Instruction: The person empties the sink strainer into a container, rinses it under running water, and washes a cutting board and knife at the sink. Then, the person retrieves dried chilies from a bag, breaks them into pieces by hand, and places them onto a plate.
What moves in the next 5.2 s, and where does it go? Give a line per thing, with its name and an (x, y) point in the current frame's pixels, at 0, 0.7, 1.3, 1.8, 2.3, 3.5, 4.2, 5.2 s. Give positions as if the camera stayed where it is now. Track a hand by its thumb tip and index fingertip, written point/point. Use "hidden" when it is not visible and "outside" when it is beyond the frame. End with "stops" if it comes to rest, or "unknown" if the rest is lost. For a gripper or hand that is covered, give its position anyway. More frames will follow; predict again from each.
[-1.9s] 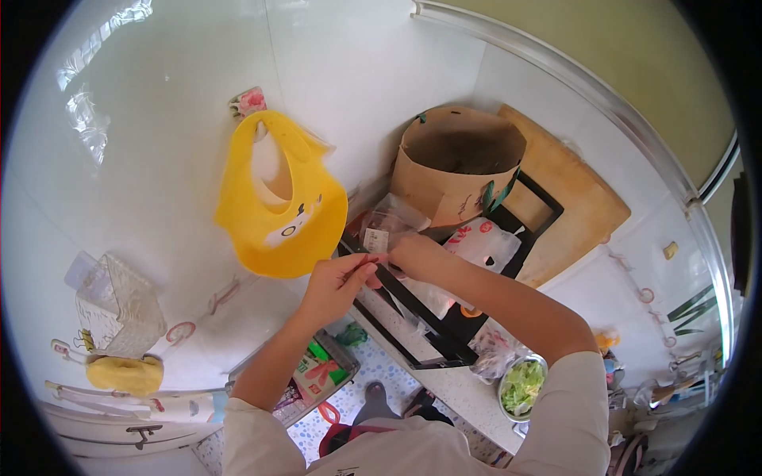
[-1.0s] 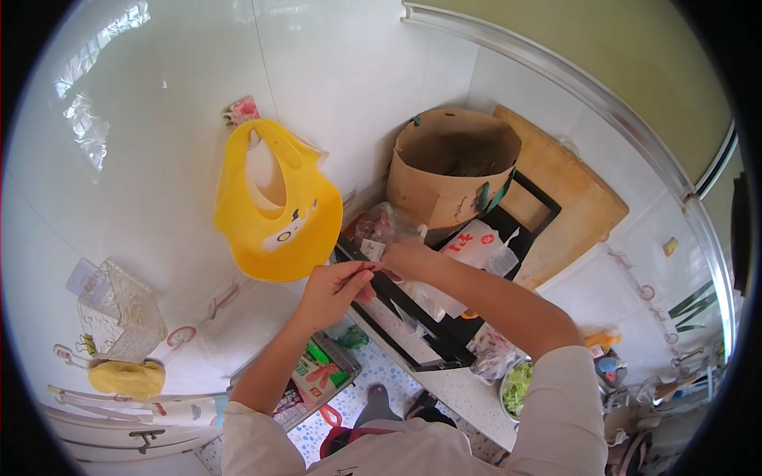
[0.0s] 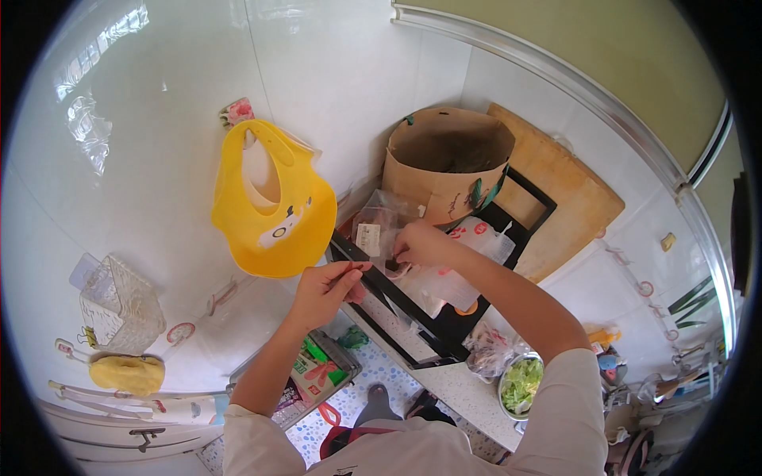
dried red chili: (356, 268) (392, 305) (529, 404) outside hidden hidden hidden hidden
pinch of brown peppercorns: hidden (445, 252) (592, 387) hidden hidden hidden hidden hidden
left hand: (357, 272)/(367, 266) (391, 306)/(405, 303) (533, 411)/(528, 414) outside unknown
right hand: (402, 261)/(398, 257) (456, 255)/(451, 248) (598, 390)/(599, 384) unknown

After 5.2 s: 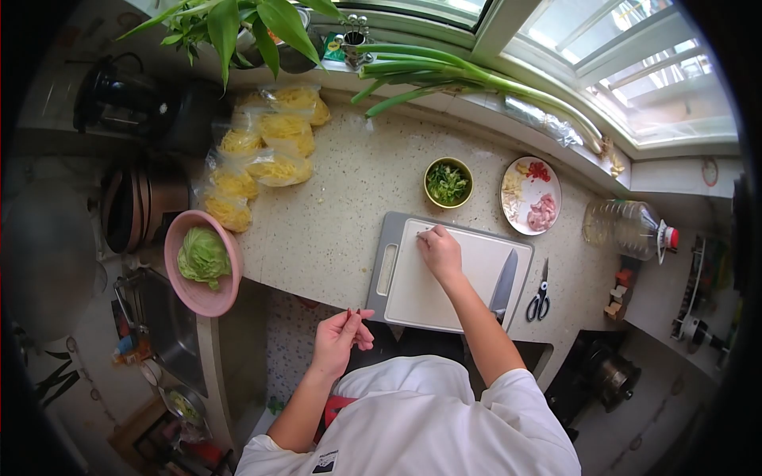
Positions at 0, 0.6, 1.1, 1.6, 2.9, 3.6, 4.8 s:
dried red chili: (354, 312) (356, 314) hidden hidden (347, 309) (327, 357) (238, 384)
right hand: (421, 240)/(423, 239) (423, 243)/(424, 241) (423, 242)/(422, 238) (424, 242)/(429, 233) (360, 326)/(362, 316) (341, 361)/(345, 356) (288, 371)/(292, 369)

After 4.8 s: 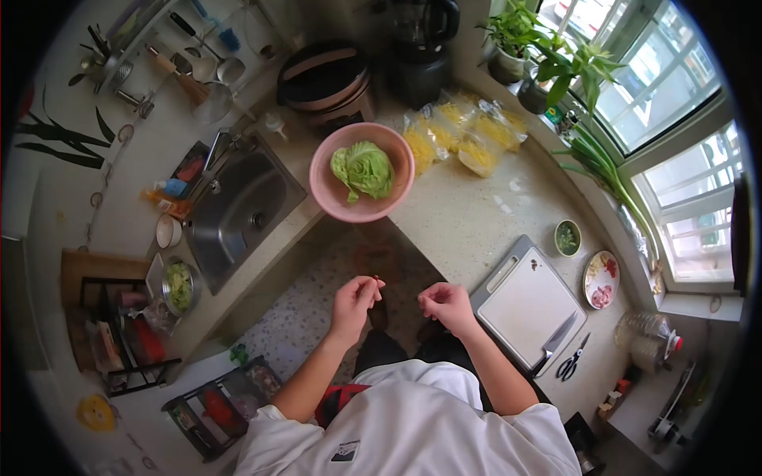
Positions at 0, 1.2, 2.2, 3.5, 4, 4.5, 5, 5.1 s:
dried red chili: (376, 278) (321, 272) (326, 274) (315, 268) (335, 272) (344, 277) (363, 276) (363, 276)
left hand: (373, 282)/(379, 285) (314, 265)/(317, 263) (320, 276)/(321, 273) (312, 269)/(319, 275) (330, 274)/(340, 274) (341, 281)/(344, 288) (358, 279)/(360, 285) (358, 279)/(360, 284)
right hand: (422, 297)/(422, 298) (329, 281)/(329, 277) (330, 277)/(331, 280) (348, 288)/(352, 287) (337, 276)/(339, 266) (350, 270)/(349, 273) (370, 272)/(369, 273) (370, 273)/(368, 274)

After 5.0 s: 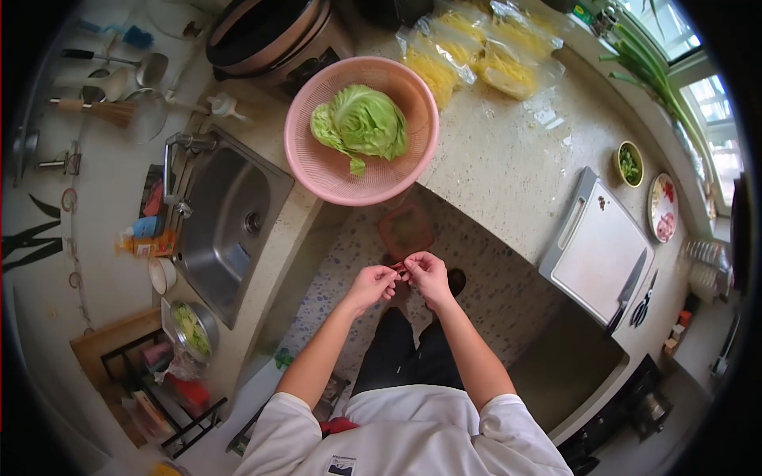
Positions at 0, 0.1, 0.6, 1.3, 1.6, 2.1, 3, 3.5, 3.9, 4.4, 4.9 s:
dried red chili: (399, 267) (398, 266) (383, 251) (394, 251) (394, 251) (398, 254) (396, 255) (394, 253) (394, 254) (388, 269) (367, 289)
left hand: (394, 273)/(399, 278) (393, 272)/(398, 277) (375, 243)/(377, 245) (390, 249)/(385, 255) (392, 251)/(386, 254) (397, 255)/(392, 256) (393, 257)/(388, 258) (391, 254)/(388, 255) (390, 253)/(389, 256) (385, 271)/(382, 271) (367, 292)/(360, 303)
right hand: (408, 260)/(406, 261) (407, 259)/(405, 260) (391, 247)/(391, 246) (397, 252)/(400, 249) (397, 251)/(403, 245) (400, 257)/(409, 248) (400, 257)/(414, 248) (397, 255)/(412, 244) (396, 253)/(399, 247) (389, 274)/(391, 273) (379, 300)/(376, 294)

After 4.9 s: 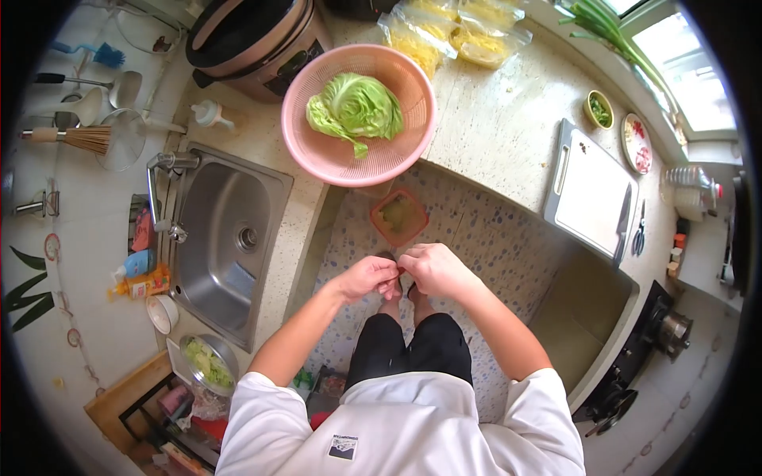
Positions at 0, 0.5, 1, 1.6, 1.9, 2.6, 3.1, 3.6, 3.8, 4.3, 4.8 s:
dried red chili: (398, 267) (398, 277) (409, 296) (462, 317) (554, 302) (657, 262) (621, 204) (617, 170) (631, 174) (640, 176) (641, 183)
left hand: (398, 270)/(393, 282) (394, 279)/(387, 294) (397, 289)/(387, 311) (455, 317)/(436, 332) (543, 313)/(522, 325) (655, 270)/(647, 281) (622, 210)/(614, 221) (619, 177)/(610, 186) (627, 177)/(618, 184) (642, 169)/(636, 169) (643, 184)/(636, 188)
right hand: (412, 274)/(408, 268) (403, 280)/(402, 283) (416, 295)/(418, 308) (470, 319)/(470, 316) (547, 316)/(542, 313) (662, 268)/(657, 270) (611, 214)/(609, 212) (617, 188)/(617, 178) (639, 177)/(636, 168) (644, 181)/(641, 184) (645, 187)/(642, 191)

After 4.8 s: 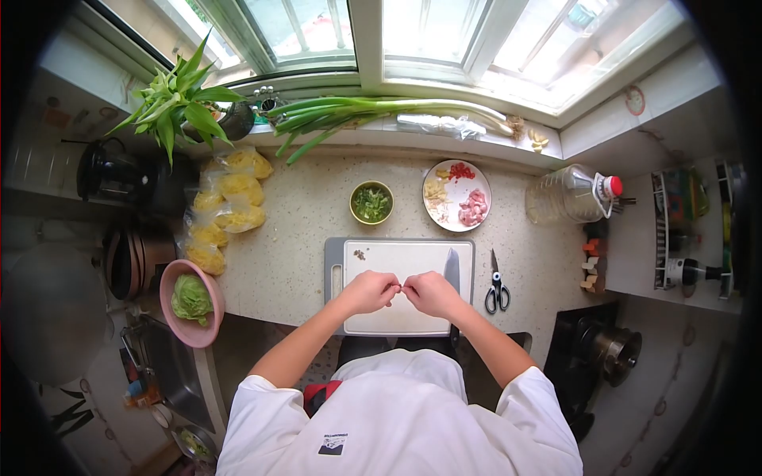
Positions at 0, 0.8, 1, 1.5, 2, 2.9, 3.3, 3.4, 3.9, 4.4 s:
dried red chili: (400, 287) (399, 282) (392, 274) (394, 272) (374, 273) (391, 269) (394, 272) (394, 272) (399, 267) (402, 261)
left hand: (400, 289)/(396, 294) (394, 274)/(392, 291) (387, 269)/(390, 284) (389, 272)/(398, 273) (375, 274)/(378, 273) (389, 274)/(393, 270) (392, 278)/(395, 272) (393, 277)/(395, 272) (400, 273)/(400, 267) (402, 267)/(403, 260)
right hand: (405, 290)/(409, 292) (404, 285)/(406, 285) (415, 272)/(412, 274) (400, 275)/(400, 275) (399, 291)/(400, 285) (393, 276)/(393, 276) (397, 278)/(398, 277) (398, 278)/(400, 276) (401, 273)/(400, 265) (405, 271)/(403, 254)

